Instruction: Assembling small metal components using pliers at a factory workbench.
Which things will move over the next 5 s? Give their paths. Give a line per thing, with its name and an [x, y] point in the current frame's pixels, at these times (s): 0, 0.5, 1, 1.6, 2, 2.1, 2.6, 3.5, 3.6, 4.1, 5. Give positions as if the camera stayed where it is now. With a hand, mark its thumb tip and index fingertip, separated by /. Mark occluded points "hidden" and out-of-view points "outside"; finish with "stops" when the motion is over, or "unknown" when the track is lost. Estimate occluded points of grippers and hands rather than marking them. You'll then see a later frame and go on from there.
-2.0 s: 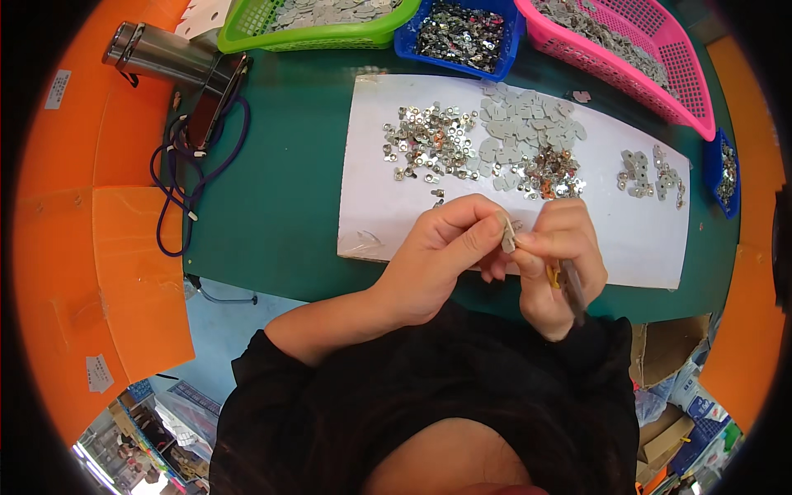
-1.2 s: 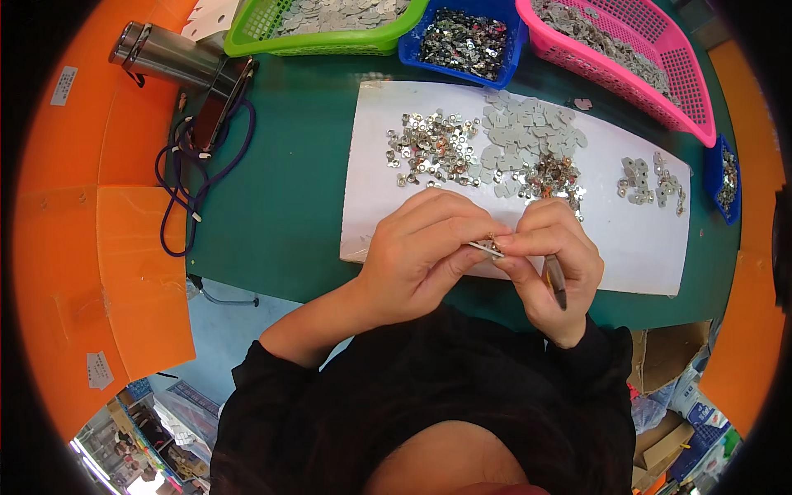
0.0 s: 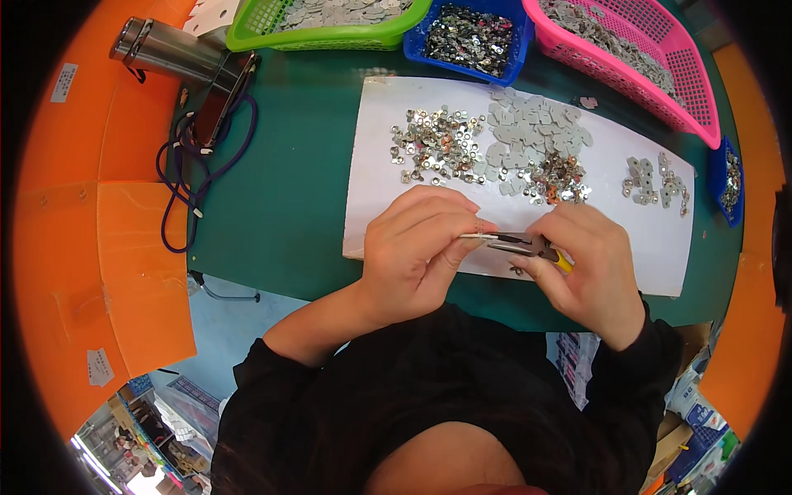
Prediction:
yellow-handled needle-nose pliers: [538, 247] [526, 263] [529, 261] [520, 258] [511, 255] [525, 245] [519, 242] [565, 213] [645, 191] [677, 224] [610, 243]
small gray plate with metal fitting: [478, 236] [475, 235] [475, 235] [472, 236] [467, 212] [466, 211] [471, 217] [532, 192] [626, 157] [637, 166] hidden
left hand: [475, 233]/[480, 225] [473, 233]/[477, 231] [472, 234]/[477, 231] [474, 236]/[472, 237] [463, 213]/[467, 225] [461, 213]/[470, 228] [472, 221]/[475, 234] [470, 214]/[480, 215] [440, 201]/[456, 194] [424, 198]/[435, 194] [553, 242]/[558, 185]
right hand: [537, 258]/[541, 232] [534, 250]/[534, 294] [533, 244]/[529, 303] [525, 257]/[537, 301] [521, 261]/[532, 269] [532, 253]/[536, 266] [526, 248]/[533, 261] [567, 227]/[580, 232] [630, 212]/[632, 229] [655, 211]/[662, 210] [567, 233]/[569, 222]

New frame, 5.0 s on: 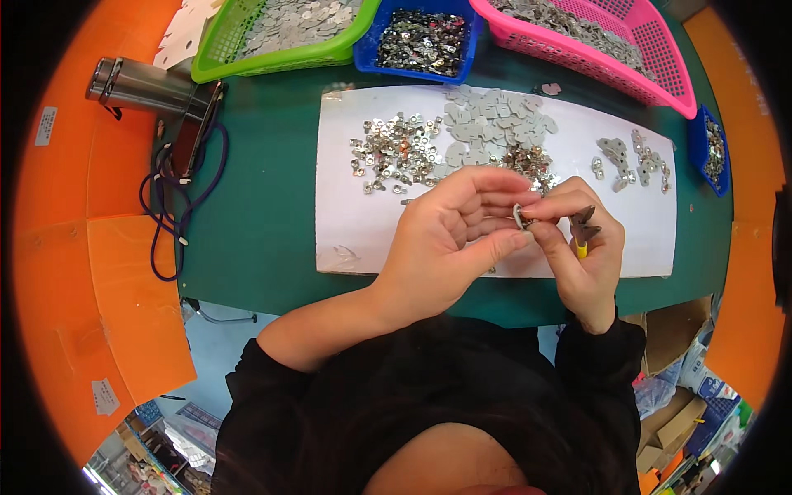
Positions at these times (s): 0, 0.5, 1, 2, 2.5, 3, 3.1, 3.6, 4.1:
yellow-handled needle-nose pliers: [580, 230] [634, 188] [557, 218] [502, 228] [541, 220] [547, 221] [547, 225] [556, 225] [556, 239]
assembled gray plate with metal contact: [520, 218] [617, 168] hidden hidden hidden hidden hidden hidden hidden
small flat gray plate: hidden hidden hidden [440, 190] [481, 236] [476, 227] [477, 227] [478, 247] [466, 225]
small metal contact clip: [491, 269] [491, 269] hidden hidden [489, 227] [495, 223] [495, 226] [499, 223] [498, 240]
left hand: [518, 237]/[516, 178] [471, 220]/[468, 167] [481, 240]/[486, 225] [435, 196]/[441, 168] [468, 246]/[456, 183] [469, 233]/[462, 204] [467, 233]/[460, 209] [451, 240]/[457, 245] [452, 228]/[452, 218]
right hand: [535, 225]/[534, 214] [612, 181]/[617, 178] [553, 210]/[554, 194] [515, 222]/[506, 209] [501, 228]/[500, 222] [499, 223]/[501, 218] [500, 224]/[500, 219] [507, 224]/[506, 214] [500, 242]/[500, 228]

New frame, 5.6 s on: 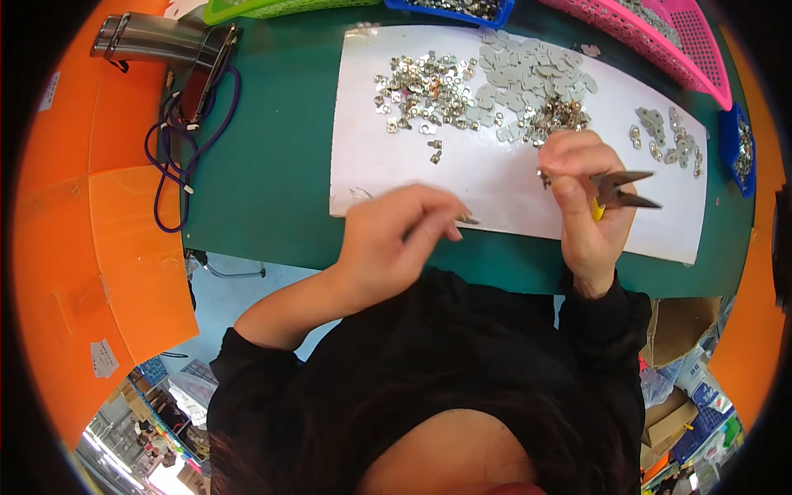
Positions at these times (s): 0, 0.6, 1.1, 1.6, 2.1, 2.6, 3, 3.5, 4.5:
yellow-handled needle-nose pliers: [609, 192] [611, 182] [600, 190] [598, 200] [592, 198] [555, 176] [544, 181] [558, 181] [555, 188]
small flat gray plate: [467, 219] [527, 151] [535, 176] [522, 179] [503, 175] [488, 168] [487, 169] [488, 165] [496, 176]
small metal contact clip: [544, 178] [555, 153] [545, 174] [532, 176] [512, 170] [499, 163] [497, 165] hidden hidden
left hand: [454, 219]/[462, 207] [509, 151]/[510, 137] [521, 173]/[524, 156] [510, 192]/[520, 161] [480, 180]/[498, 160] [472, 174]/[488, 152] [467, 168]/[481, 151] [476, 166]/[478, 151] [481, 171]/[485, 162]
right hand: [550, 181]/[554, 167] [554, 160]/[563, 153] [541, 174]/[546, 165] [533, 188]/[541, 172] [546, 207]/[572, 163] [527, 193]/[568, 149] [518, 201]/[555, 173] [528, 192]/[569, 163] [532, 206]/[581, 167]

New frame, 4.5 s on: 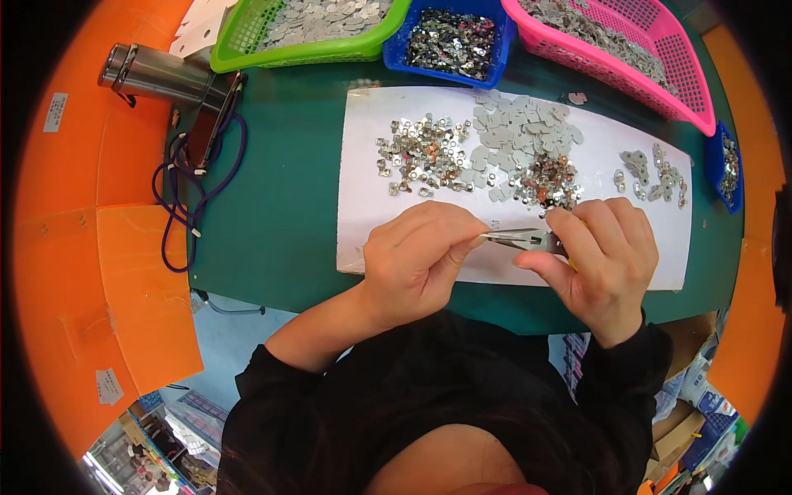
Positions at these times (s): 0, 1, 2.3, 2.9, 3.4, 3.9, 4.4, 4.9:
yellow-handled needle-nose pliers: [542, 241] [527, 262] [536, 258] [531, 253] [511, 264] [454, 294] [609, 275] [589, 291]
small flat gray plate: [488, 235] [489, 240] [491, 253] [489, 244] [440, 267] [379, 197] [520, 241] [525, 250]
left hand: [474, 230]/[478, 223] [476, 235]/[481, 231] [479, 242]/[479, 245] [478, 242]/[478, 248] [436, 268]/[433, 266] [365, 191]/[372, 198] [488, 218]/[502, 244] [513, 228]/[525, 258]
right hand: [521, 260]/[565, 220] [533, 241]/[529, 303] [541, 262]/[553, 262] [532, 262]/[552, 263] [504, 280]/[529, 256] [467, 284]/[455, 260] [529, 258]/[553, 251] [504, 273]/[535, 261]

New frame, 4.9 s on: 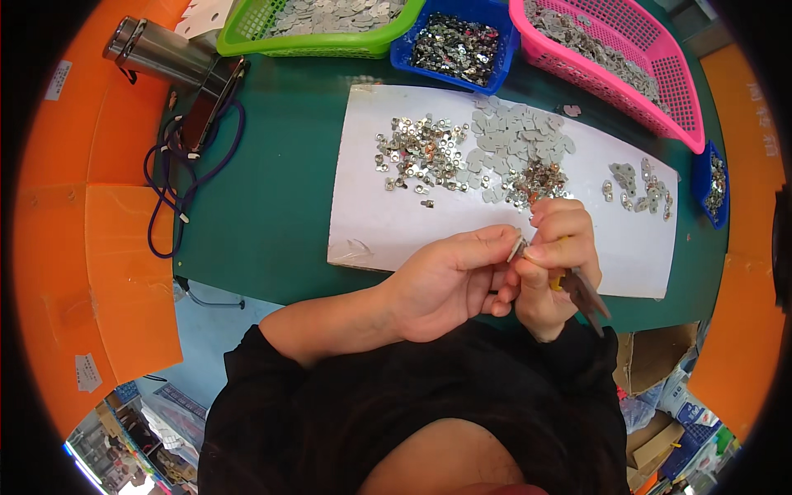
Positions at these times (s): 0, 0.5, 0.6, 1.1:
yellow-handled needle-nose pliers: [578, 288] [548, 302] [545, 298] [550, 236]
small flat gray plate: [516, 249] [496, 256] [490, 256] [477, 221]
left hand: [505, 227]/[515, 257] [484, 237]/[490, 258] [479, 242]/[486, 256] [462, 219]/[467, 216]
right hand: [496, 269]/[527, 258] [482, 270]/[507, 253] [478, 273]/[499, 253] [509, 227]/[513, 223]

